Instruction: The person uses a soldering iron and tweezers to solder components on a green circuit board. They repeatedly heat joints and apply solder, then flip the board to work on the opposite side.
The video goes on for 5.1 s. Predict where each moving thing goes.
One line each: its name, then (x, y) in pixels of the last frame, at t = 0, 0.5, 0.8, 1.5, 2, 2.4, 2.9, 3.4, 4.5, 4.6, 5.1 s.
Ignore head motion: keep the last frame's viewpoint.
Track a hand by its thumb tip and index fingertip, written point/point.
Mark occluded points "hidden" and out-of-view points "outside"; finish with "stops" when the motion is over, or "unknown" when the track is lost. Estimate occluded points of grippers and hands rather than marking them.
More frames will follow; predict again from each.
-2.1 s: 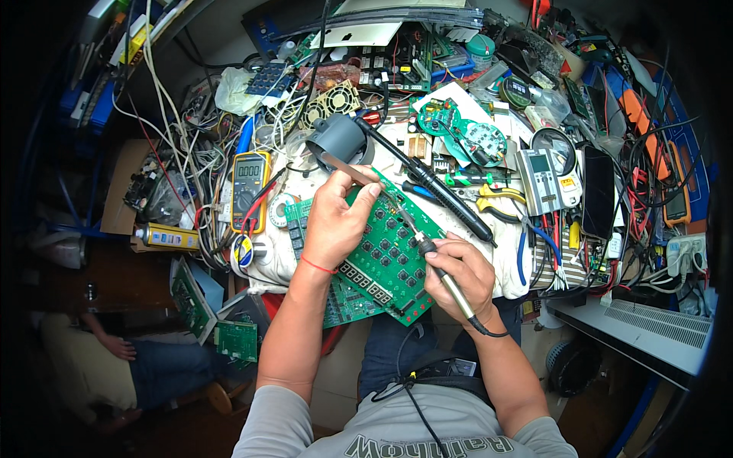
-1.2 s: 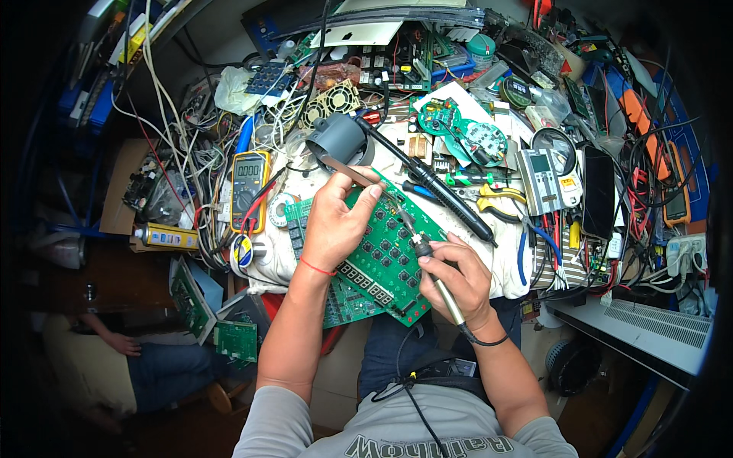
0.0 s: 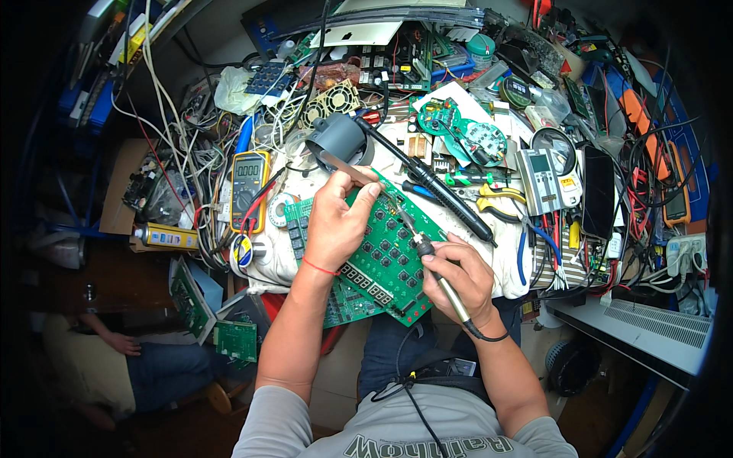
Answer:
soldering iron with black and silver handle: (428, 255) (429, 255) (429, 255) (431, 255) (433, 266) (352, 309) (311, 288) (400, 241) (438, 262) stops
metal tweezers: (353, 173) (354, 175) (357, 180) (351, 178) (316, 175) (225, 268) (255, 292) (254, 275) (349, 179) stops
left hand: (376, 187)/(374, 175) (379, 190)/(378, 179) (376, 191)/(376, 183) (375, 188)/(373, 178) (340, 180)/(336, 163) (232, 263)/(229, 254) (260, 288)/(259, 282) (258, 273)/(258, 263) (371, 188)/(367, 172) (371, 189)/(367, 173) (371, 191)/(369, 180)
right hand: (428, 269)/(426, 258) (428, 269)/(426, 258) (428, 268)/(426, 257) (430, 267)/(428, 256) (430, 277)/(432, 268) (353, 315)/(340, 300) (310, 293)/(292, 276) (417, 225)/(394, 230) (428, 270)/(439, 250) stops

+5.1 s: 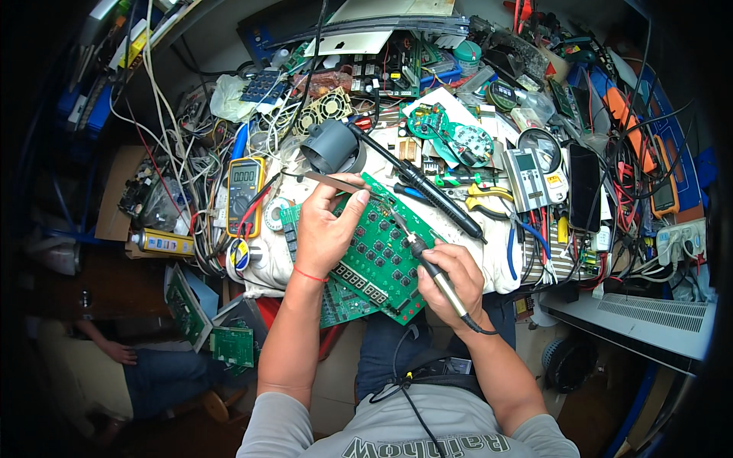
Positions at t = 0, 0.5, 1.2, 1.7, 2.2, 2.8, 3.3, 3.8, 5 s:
soldering iron with black and silver handle: (428, 262) (420, 264) (417, 266) (415, 268) (417, 269) (417, 268) (418, 267) (421, 268) (425, 264)
right hand: (422, 269)/(428, 252) (418, 273)/(422, 256) (411, 275)/(416, 257) (410, 276)/(411, 259) (411, 276)/(412, 259) (410, 276)/(414, 260) (411, 276)/(414, 261) (417, 273)/(422, 258) (415, 270)/(424, 254)

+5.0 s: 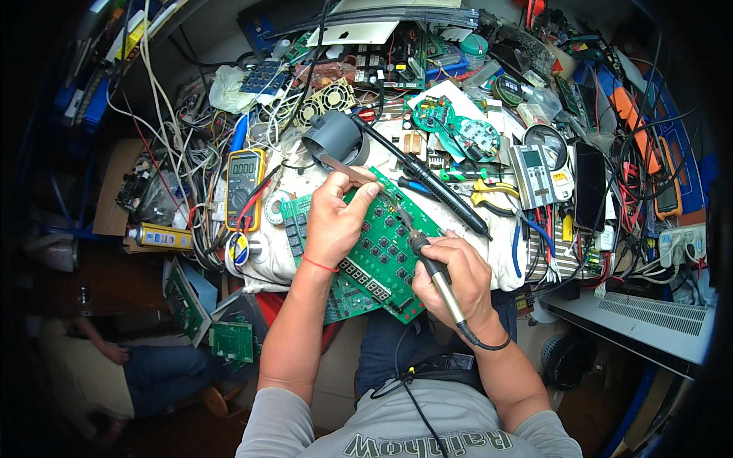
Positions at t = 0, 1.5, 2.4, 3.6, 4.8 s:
soldering iron with black and silver handle: (429, 260) (431, 261) (429, 263) (431, 261) (490, 237)
metal tweezers: (354, 175) (355, 179) (356, 179) (351, 174) (264, 258)
left hand: (376, 185)/(373, 177) (377, 188)/(374, 178) (378, 190)/(375, 178) (374, 186)/(371, 177) (273, 253)/(268, 249)
right hand: (419, 267)/(429, 250) (428, 267)/(430, 253) (428, 269)/(427, 254) (425, 272)/(427, 259) (482, 242)/(492, 226)

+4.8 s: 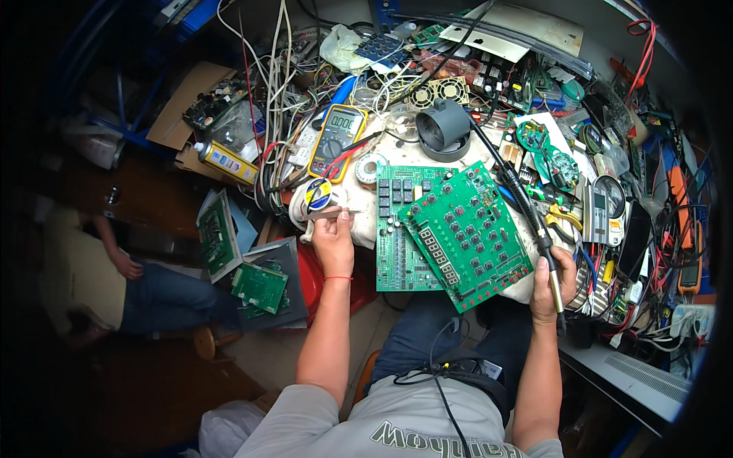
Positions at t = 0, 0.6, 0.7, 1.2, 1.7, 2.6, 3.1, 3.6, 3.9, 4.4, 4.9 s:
soldering iron with black and silver handle: (547, 258) (536, 256) (530, 259) (517, 263) (510, 263) (503, 262) stops
metal tweezers: (331, 214) (357, 186) (395, 171) (458, 165) (457, 169) (455, 169) (454, 169) (458, 172) (458, 172) (461, 175) (462, 179)
left hand: (342, 212)/(337, 207) (372, 188)/(367, 173) (416, 181)/(412, 163) (474, 178)/(473, 167) (473, 182)/(471, 171) (471, 184)/(470, 170) (469, 184)/(470, 171) (473, 184)/(471, 177) (472, 185)/(471, 176) (473, 187)/(473, 180) (475, 191)/(475, 184)
right hand: (540, 260)/(553, 248) (524, 262)/(538, 249) (519, 265)/(534, 252) (506, 261)/(523, 247) (500, 264)/(514, 250) (495, 269)/(507, 252) (496, 270)/(504, 255) unknown

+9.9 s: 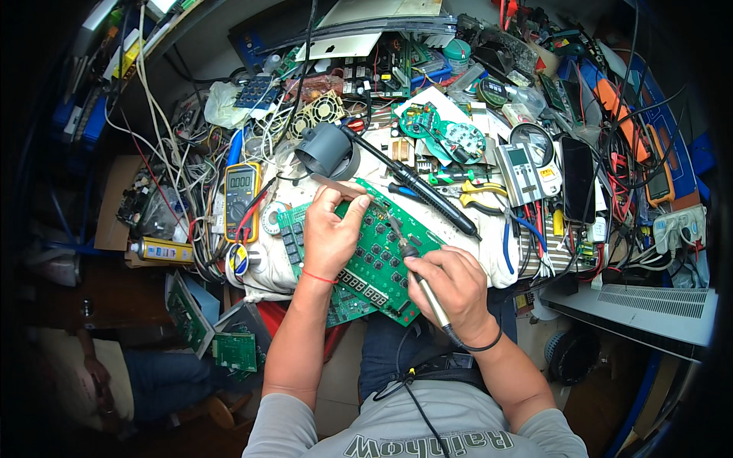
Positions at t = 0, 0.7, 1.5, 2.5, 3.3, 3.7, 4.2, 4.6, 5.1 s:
soldering iron with black and silver handle: (416, 269) (416, 269) (414, 269) (478, 257) (464, 265) (437, 272) (418, 272) stops
metal tweezers: (346, 191) (347, 192) (346, 190) (239, 262) (247, 274) (333, 199) (343, 196) stops
left hand: (362, 199)/(359, 191) (363, 198)/(360, 190) (363, 197)/(359, 188) (253, 257)/(249, 251) (258, 267)/(251, 260) (352, 207)/(348, 194) (364, 202)/(360, 193) stops
right hand: (415, 278)/(411, 263) (410, 271)/(415, 252) (413, 274)/(410, 256) (473, 272)/(483, 251) (459, 280)/(468, 259) (426, 278)/(435, 257) (412, 279)/(416, 260) stops

